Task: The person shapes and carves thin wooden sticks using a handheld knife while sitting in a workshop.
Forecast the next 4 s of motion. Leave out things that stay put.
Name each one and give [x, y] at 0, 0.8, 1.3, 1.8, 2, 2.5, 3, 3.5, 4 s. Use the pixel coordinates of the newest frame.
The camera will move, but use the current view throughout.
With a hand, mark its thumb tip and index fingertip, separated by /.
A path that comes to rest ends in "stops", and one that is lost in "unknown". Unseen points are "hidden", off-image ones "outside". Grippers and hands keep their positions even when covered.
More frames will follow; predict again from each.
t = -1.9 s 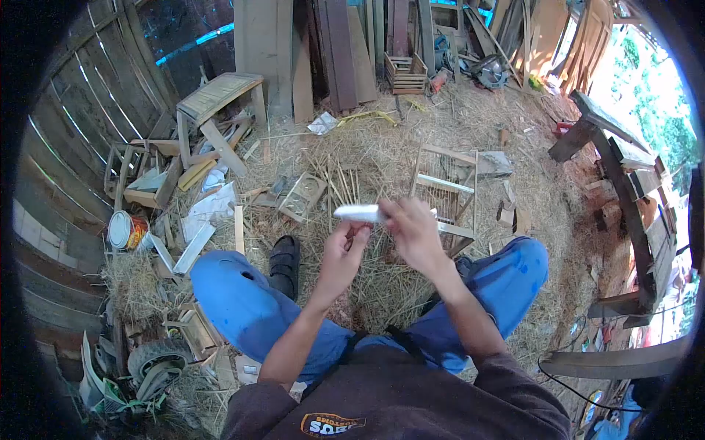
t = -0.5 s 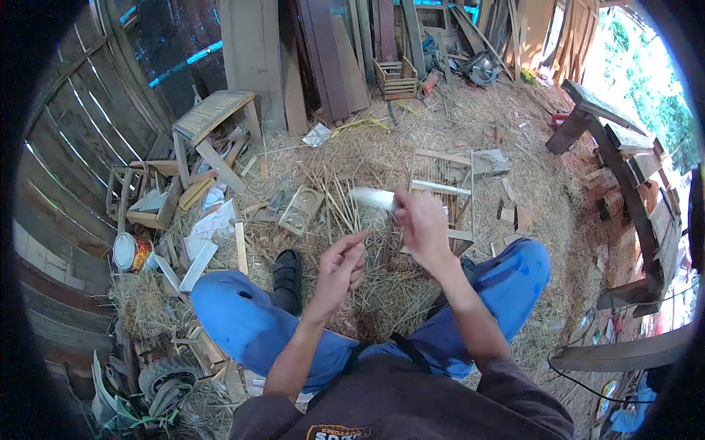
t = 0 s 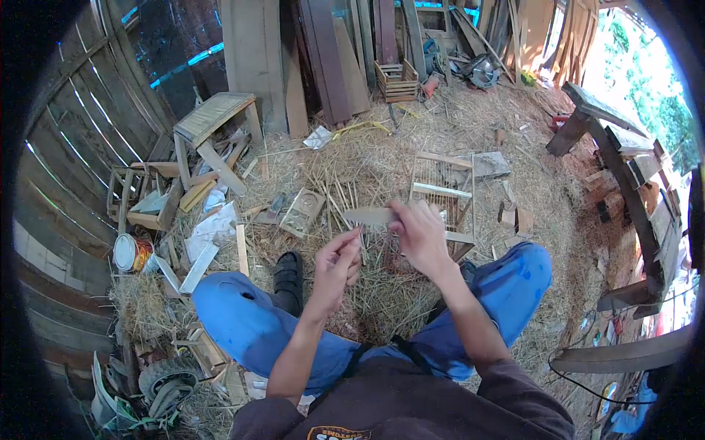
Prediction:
knife with a shiny steel blade: [384, 217] [368, 227] [373, 226] [374, 220] [376, 220] [364, 234] [415, 179] [379, 217] [372, 224]
thin wooden stick: [362, 227] [360, 235] [368, 215] [364, 208] [361, 230] [364, 223] [370, 226] [377, 205] [370, 215]
left hand: [356, 243]/[362, 240] [355, 245]/[364, 238] [358, 242]/[364, 247] [355, 236]/[361, 242] [356, 241]/[364, 243] [359, 247]/[368, 242] [363, 244]/[368, 226] stops
right hand: [390, 230]/[389, 211] [376, 244]/[374, 215] [385, 234]/[380, 210] [387, 229]/[383, 206] [391, 229]/[387, 208] [385, 236]/[379, 217] [418, 194]/[420, 173] [390, 225]/[389, 204] [387, 230]/[384, 213]

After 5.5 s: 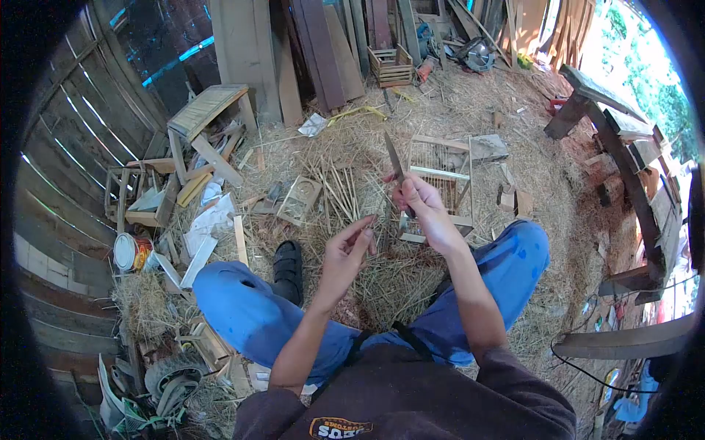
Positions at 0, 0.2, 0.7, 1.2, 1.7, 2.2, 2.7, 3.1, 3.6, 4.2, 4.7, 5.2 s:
knife with a shiny steel blade: [399, 172] [387, 178] [357, 218] [355, 224] [361, 217] [373, 203] [390, 187] [354, 224] [365, 211] [353, 224] [373, 206] [396, 180]
thin wooden stick: [377, 213] [373, 213] [356, 198] [362, 190] [360, 194] [369, 210] [347, 206] [358, 206] [362, 200] [360, 202] [357, 217] [353, 210]
left hand: [370, 231]/[374, 217] [366, 230]/[369, 216] [348, 224]/[354, 211] [354, 227]/[353, 205] [351, 223]/[354, 204] [358, 235]/[363, 218] [347, 220]/[347, 211] [353, 228]/[355, 215] [356, 228]/[361, 212] [352, 227]/[354, 211] [356, 232]/[361, 216] [349, 226]/[355, 219]
right hand: [405, 181]/[385, 183] [394, 187]/[378, 185] [364, 227]/[360, 202] [369, 232]/[364, 208] [373, 224]/[367, 197] [394, 209]/[387, 192] [397, 200]/[396, 182] [363, 232]/[361, 211] [384, 211]/[381, 194] [360, 236]/[363, 212] [385, 208]/[389, 189] [401, 191]/[405, 176]

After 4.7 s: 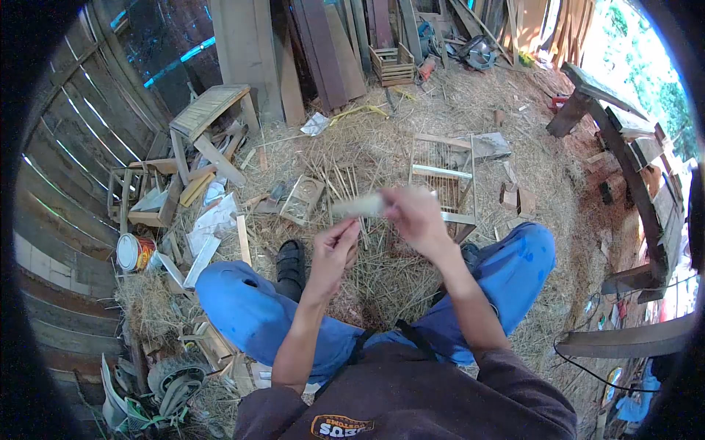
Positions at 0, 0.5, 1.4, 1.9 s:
knife with a shiny steel blade: [376, 205] [398, 178] [364, 230] [437, 154]
thin wooden stick: [360, 216] [356, 208] [362, 223] [373, 234]
left hand: [359, 230]/[364, 215] [352, 225]/[358, 218] [361, 234]/[362, 218] [371, 243]/[377, 231]
right hand: [387, 206]/[391, 187] [403, 189]/[407, 174] [368, 243]/[374, 216] [427, 171]/[441, 157]

